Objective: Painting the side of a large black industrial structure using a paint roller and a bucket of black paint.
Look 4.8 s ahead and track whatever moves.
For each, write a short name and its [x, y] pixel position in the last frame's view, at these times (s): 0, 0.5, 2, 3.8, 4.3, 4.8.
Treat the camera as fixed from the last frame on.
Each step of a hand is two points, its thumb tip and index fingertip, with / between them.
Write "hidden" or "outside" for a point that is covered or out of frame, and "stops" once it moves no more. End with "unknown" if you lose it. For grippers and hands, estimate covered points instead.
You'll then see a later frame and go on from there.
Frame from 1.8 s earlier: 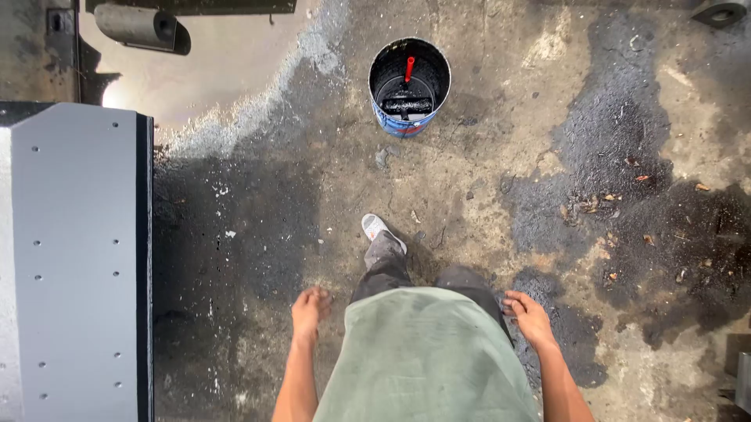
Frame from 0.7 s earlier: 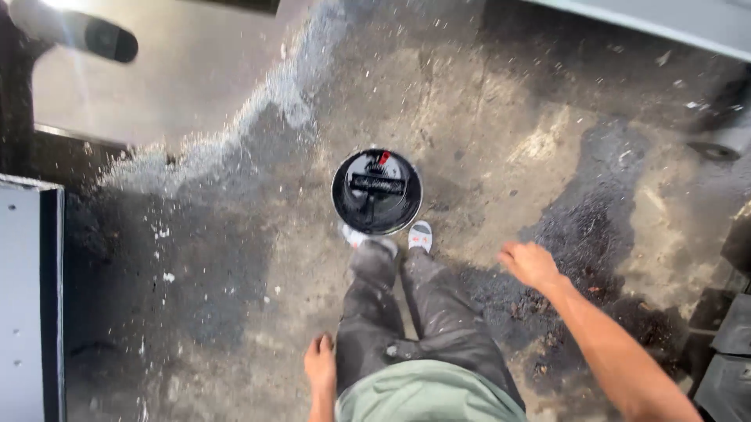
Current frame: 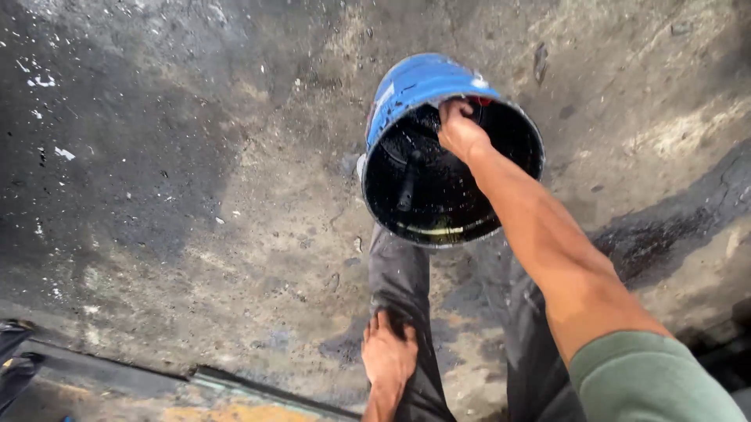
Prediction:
red-handled paint roller: [479, 105] [483, 113] [432, 130] hidden hidden hidden
left hand: [404, 320]/[382, 309] [408, 320]/[385, 307] [396, 307]/[382, 293] unknown
right hand: [462, 130]/[468, 121] [487, 116]/[479, 108] [432, 135]/[441, 117] unknown

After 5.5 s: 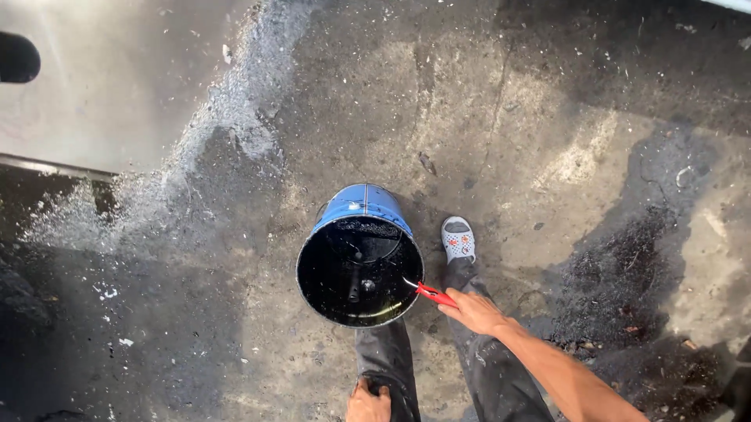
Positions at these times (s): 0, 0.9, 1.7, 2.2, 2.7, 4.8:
red-handled paint roller: [411, 284] [423, 280] [403, 295] [401, 285] [401, 297] outside
left hand: [385, 388]/[367, 379] [413, 389]/[397, 381] [419, 415]/[423, 404] outside outside [503, 318]/[493, 309]
right hand: [439, 309]/[452, 303] [457, 297]/[465, 289] [441, 300]/[452, 288] [439, 297]/[451, 290] [446, 298]/[445, 288] outside

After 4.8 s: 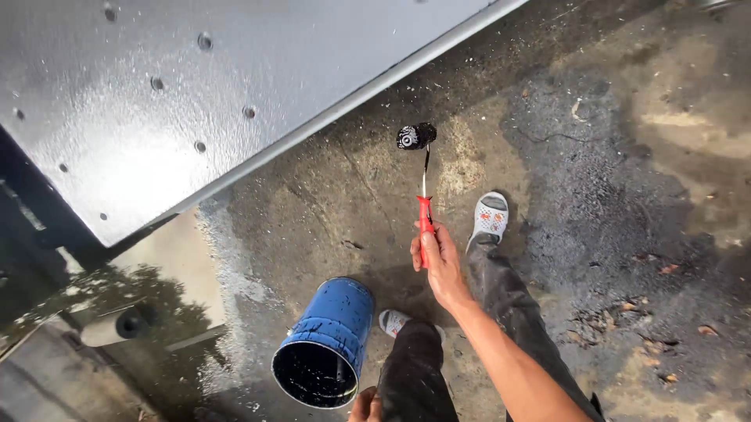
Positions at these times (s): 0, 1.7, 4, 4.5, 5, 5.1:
red-handled paint roller: [424, 190] [429, 109] outside [577, 5] [391, 123] [405, 111]
left hand: [376, 391]/[372, 384] [398, 310]/[377, 295] unknown
right hand: [426, 235]/[414, 227] [441, 145]/[424, 144] outside [545, 50]/[541, 43] [395, 161]/[393, 148] [404, 148]/[400, 137]

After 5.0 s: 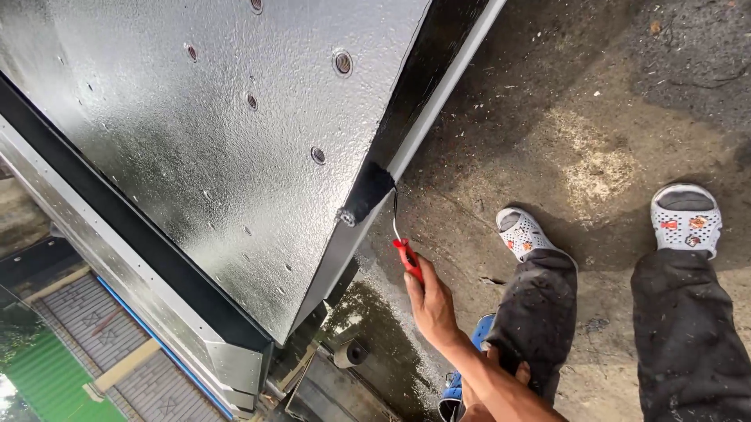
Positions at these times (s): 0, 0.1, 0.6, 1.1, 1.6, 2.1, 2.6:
red-handled paint roller: [395, 232] [409, 210] [395, 234] [397, 232] [398, 231] outside [422, 217]
left hand: [516, 414]/[493, 401] [518, 398]/[496, 389] [519, 372]/[486, 353] [507, 366]/[479, 344] [507, 402]/[477, 378] [523, 364]/[486, 343] [505, 367]/[489, 353]
right hand: [409, 274]/[410, 254] [416, 255]/[416, 236] [407, 273]/[410, 254] outside [416, 263]/[414, 252] outside [434, 253]/[433, 253]

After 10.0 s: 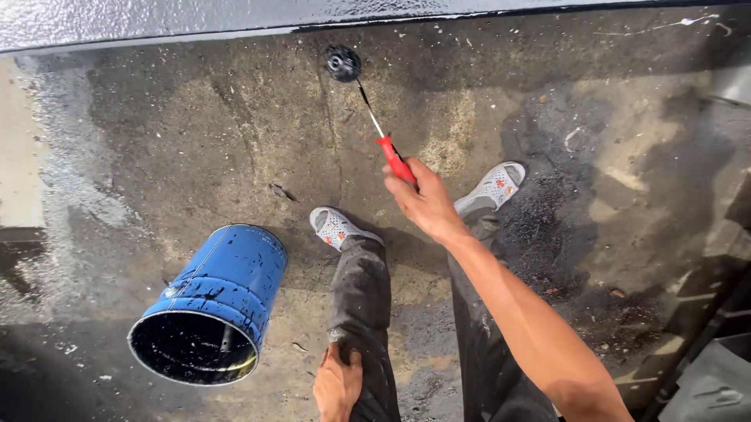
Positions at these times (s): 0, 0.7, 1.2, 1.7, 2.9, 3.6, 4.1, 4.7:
red-handled paint roller: [379, 129] [548, 100] [154, 119] [425, 105] [180, 315] [194, 265] [167, 373] [206, 351]
left hand: [355, 351]/[334, 343] [380, 351]/[360, 351] [352, 357]/[332, 352] [356, 354]/[339, 351] [303, 365]/[302, 365] [300, 386]/[307, 382] [305, 381]/[310, 377] [309, 374]/[313, 373]
right hand: [387, 180]/[387, 175] [557, 151]/[546, 151] [194, 168]/[225, 177] [442, 160]/[439, 161] [203, 340]/[209, 316] [218, 274]/[214, 269] [175, 373]/[164, 364] [217, 351]/[224, 333]

